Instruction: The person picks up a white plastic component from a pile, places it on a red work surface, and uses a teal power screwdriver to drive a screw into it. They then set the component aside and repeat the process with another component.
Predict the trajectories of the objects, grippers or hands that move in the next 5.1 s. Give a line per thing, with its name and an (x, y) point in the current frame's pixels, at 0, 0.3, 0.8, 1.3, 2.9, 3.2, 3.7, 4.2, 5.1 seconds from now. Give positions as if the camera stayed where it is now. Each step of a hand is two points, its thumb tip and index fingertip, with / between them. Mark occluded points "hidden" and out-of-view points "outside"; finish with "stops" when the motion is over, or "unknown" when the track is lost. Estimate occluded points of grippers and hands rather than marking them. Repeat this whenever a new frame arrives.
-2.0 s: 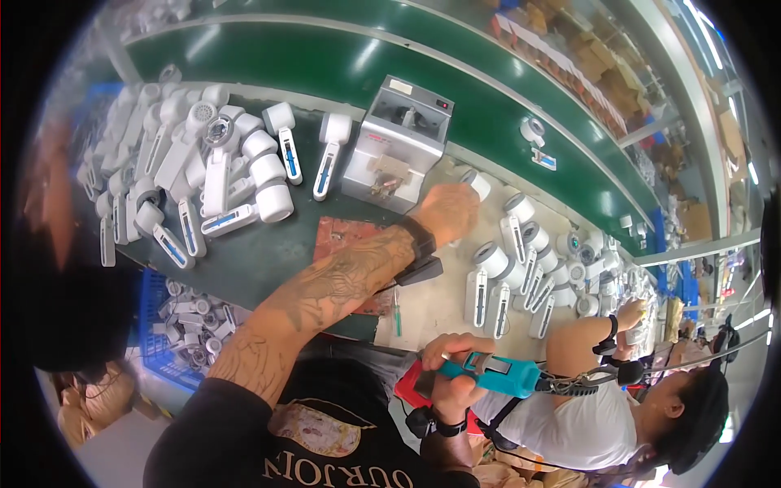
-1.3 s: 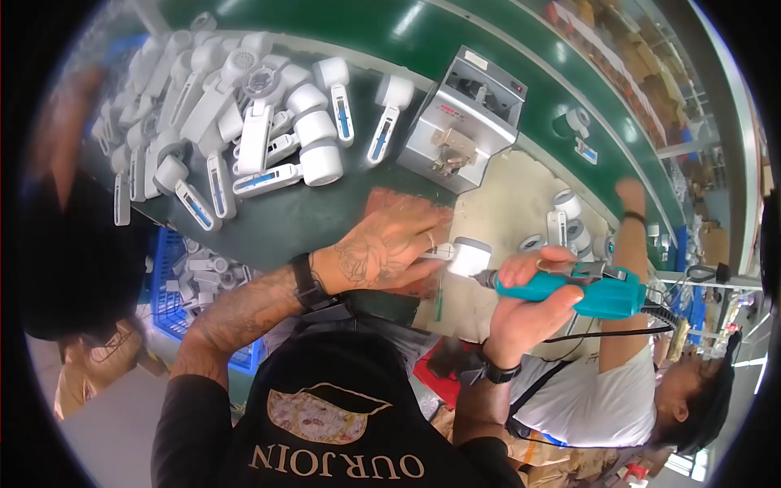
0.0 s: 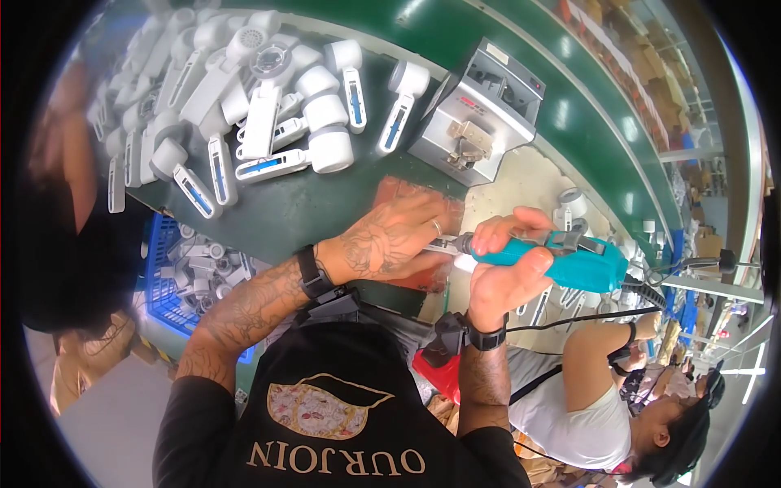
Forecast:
teal power screwdriver: (549, 259) (550, 261) (553, 261) (579, 243) (551, 212) (583, 228) (580, 182) (550, 131) (547, 253)
left hand: (439, 258)/(444, 231) (439, 261)/(448, 234) (437, 258)/(446, 229) (440, 257)/(447, 231) (445, 249)/(453, 214) (433, 266)/(452, 240) (438, 260)/(441, 235) (445, 251)/(446, 233) (436, 253)/(452, 222)
right hand: (548, 263)/(518, 207) (544, 266)/(517, 207) (546, 270)/(518, 206) (593, 245)/(543, 181) (534, 195)/(510, 194) (597, 220)/(555, 184) (582, 160)/(546, 142) (526, 106)/(504, 111) (536, 246)/(509, 224)

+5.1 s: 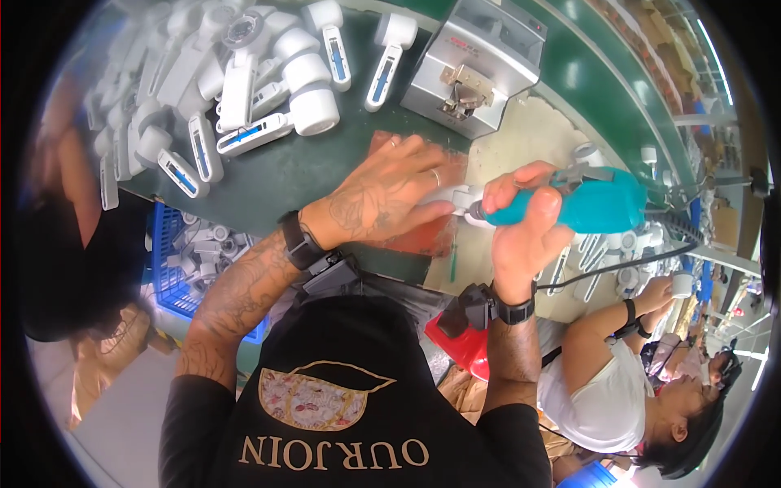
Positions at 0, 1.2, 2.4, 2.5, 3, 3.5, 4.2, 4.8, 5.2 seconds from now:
teal power screwdriver: (566, 204) hidden (558, 332) (555, 335) (620, 295) (556, 66) (578, 168) (563, 151) (558, 69)
white plastic handheld fan: (456, 200) (92, 157) hidden hidden hidden hidden hidden hidden hidden
white plastic handheld fan: hidden hidden (559, 138) (550, 135) (487, 198) (444, 187) (462, 192) (460, 189) (446, 190)
left hand: (440, 210)/(456, 174) (102, 165)/(92, 157) (550, 180)/(545, 153) (548, 162)/(536, 139) (463, 211)/(472, 183) (449, 210)/(460, 174) (444, 210)/(459, 168) (453, 206)/(457, 170) (451, 207)/(460, 172)

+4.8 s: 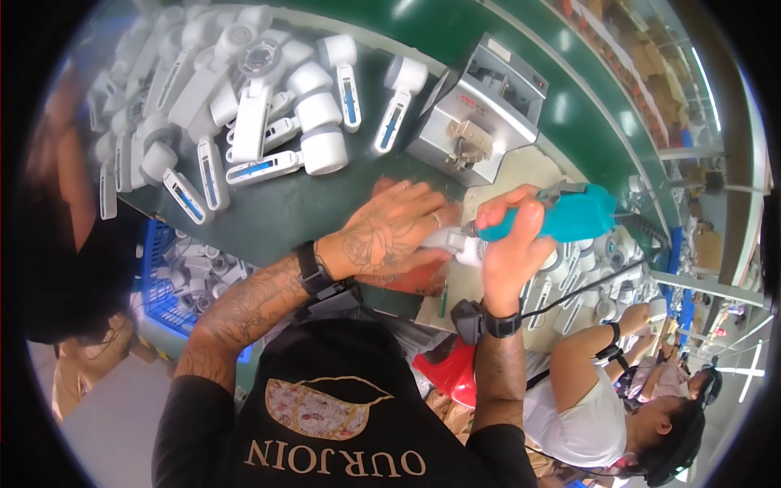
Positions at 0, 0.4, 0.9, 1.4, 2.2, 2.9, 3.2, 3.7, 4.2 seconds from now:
teal power screwdriver: (549, 218) (554, 143) (560, 259) (544, 266) (544, 334) (544, 348) (541, 369) (545, 361) (594, 250)
white plastic handheld fan: (454, 243) (441, 243) (454, 244) (451, 242) (310, 172) hidden hidden hidden hidden
white plastic handheld fan: hidden hidden hidden hidden (574, 243) (574, 243) (574, 243) (563, 275) (465, 275)
left hand: (446, 256)/(451, 223) (444, 257)/(454, 225) (438, 248)/(454, 222) (439, 249)/(453, 224) (296, 201)/(287, 166) (223, 55)/(216, 24) (532, 237)/(524, 210) (507, 252)/(511, 228) (437, 256)/(449, 232)
right hand: (539, 204)/(513, 197) (539, 117)/(515, 115) (559, 247)/(528, 220) (530, 259)/(511, 240) (608, 359)/(581, 319) (528, 357)/(509, 314) (523, 387)/(508, 333) (530, 374)/(517, 326) (605, 249)/(557, 193)

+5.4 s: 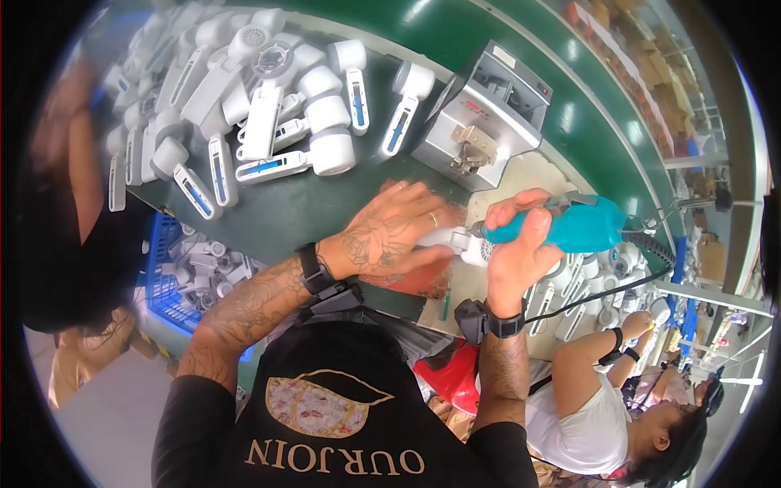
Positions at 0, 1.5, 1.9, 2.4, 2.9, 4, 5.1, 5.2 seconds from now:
teal power screwdriver: (558, 227) (563, 261) (547, 254) (560, 287) (557, 327) (523, 318) (531, 348) (548, 339)
white plastic handheld fan: (455, 242) (463, 245) (446, 237) (429, 292) (263, 271) (201, 36) hidden hidden
white plastic handheld fan: hidden hidden hidden hidden (558, 336) (558, 336) (567, 235) (557, 253)
left hand: (442, 252)/(455, 224) (439, 246)/(455, 221) (436, 247)/(451, 222) (441, 266)/(458, 238) (342, 247)/(346, 211) (210, 51)/(198, 40) (532, 233)/(531, 209) (516, 251)/(518, 230)
right hand: (545, 211)/(520, 199) (549, 251)/(528, 222) (523, 247)/(510, 235) (566, 272)/(534, 248) (586, 332)/(555, 302) (514, 324)/(503, 284) (517, 355)/(512, 310) (543, 346)/(531, 302)

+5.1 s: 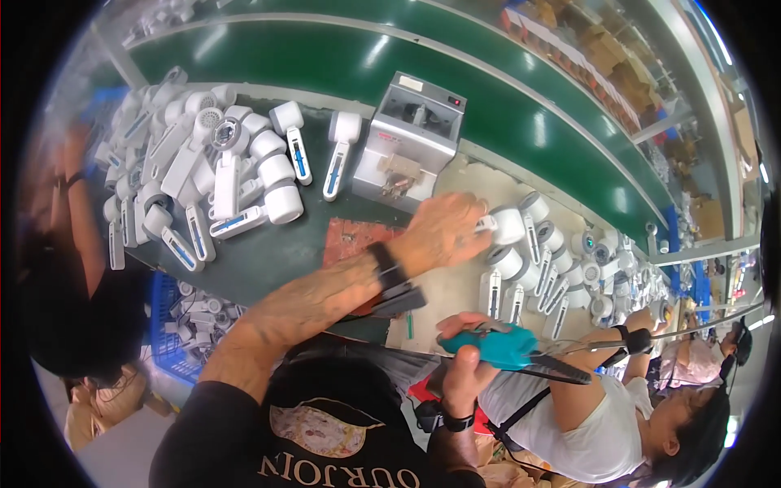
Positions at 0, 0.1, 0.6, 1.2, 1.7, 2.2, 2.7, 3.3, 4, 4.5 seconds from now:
teal power screwdriver: (491, 345) (507, 333) (494, 163) (470, 178) (476, 216) (467, 209) (453, 143) (480, 247) (483, 243) (485, 323)
white plastic handheld fan: (492, 224) (473, 241) (387, 260) (380, 252) (381, 254) (380, 252) (356, 261) (376, 256) (360, 257) (108, 202)
left hand: (482, 238)/(477, 216) (462, 257)/(460, 236) (395, 276)/(401, 247) (398, 273)/(403, 239) (400, 274)/(402, 241) (400, 271)/(401, 240) (394, 273)/(402, 242) (391, 263)/(404, 239) (389, 265)/(400, 239) (159, 209)/(148, 196)
right hand: (469, 352)/(469, 314) (495, 339)/(487, 302) (492, 145)/(457, 139) (437, 167)/(426, 166) (453, 207)/(442, 200) (439, 200)/(430, 204) (428, 129)/(418, 132) (460, 237)/(449, 220) (462, 237)/(451, 226) (544, 341)/(502, 295)

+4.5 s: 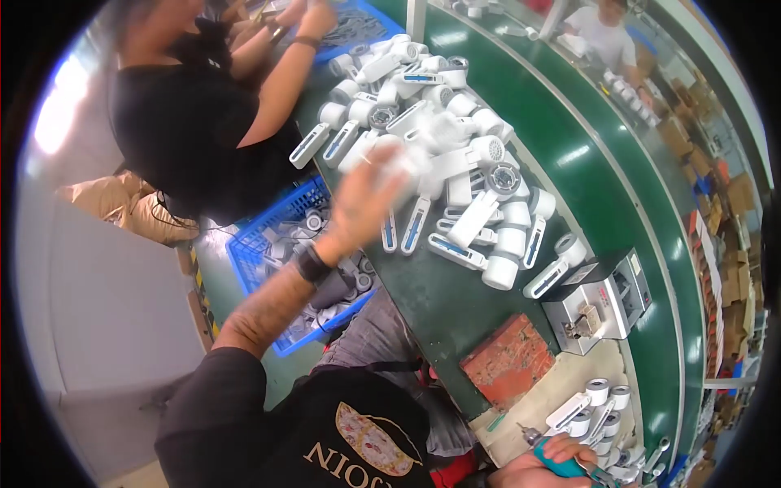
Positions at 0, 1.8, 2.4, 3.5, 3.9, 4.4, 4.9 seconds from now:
teal power screwdriver: (564, 461) (581, 447) (646, 346) (606, 397) (620, 385) (634, 339) (601, 421)
white plastic handheld fan: (578, 405) (552, 397) (538, 382) (545, 383) (546, 383) (540, 375) (547, 383)
left hand: (404, 177)/(396, 152) (520, 393)/(536, 381) (523, 389)/(541, 373) (526, 387)/(543, 368) (526, 385)/(546, 365) stops
right hand: outside/(586, 451) (581, 438)/(576, 418) (648, 327)/(632, 317) (603, 384)/(590, 375) (620, 367)/(605, 356) (627, 324)/(617, 319) (600, 410)/(594, 387)

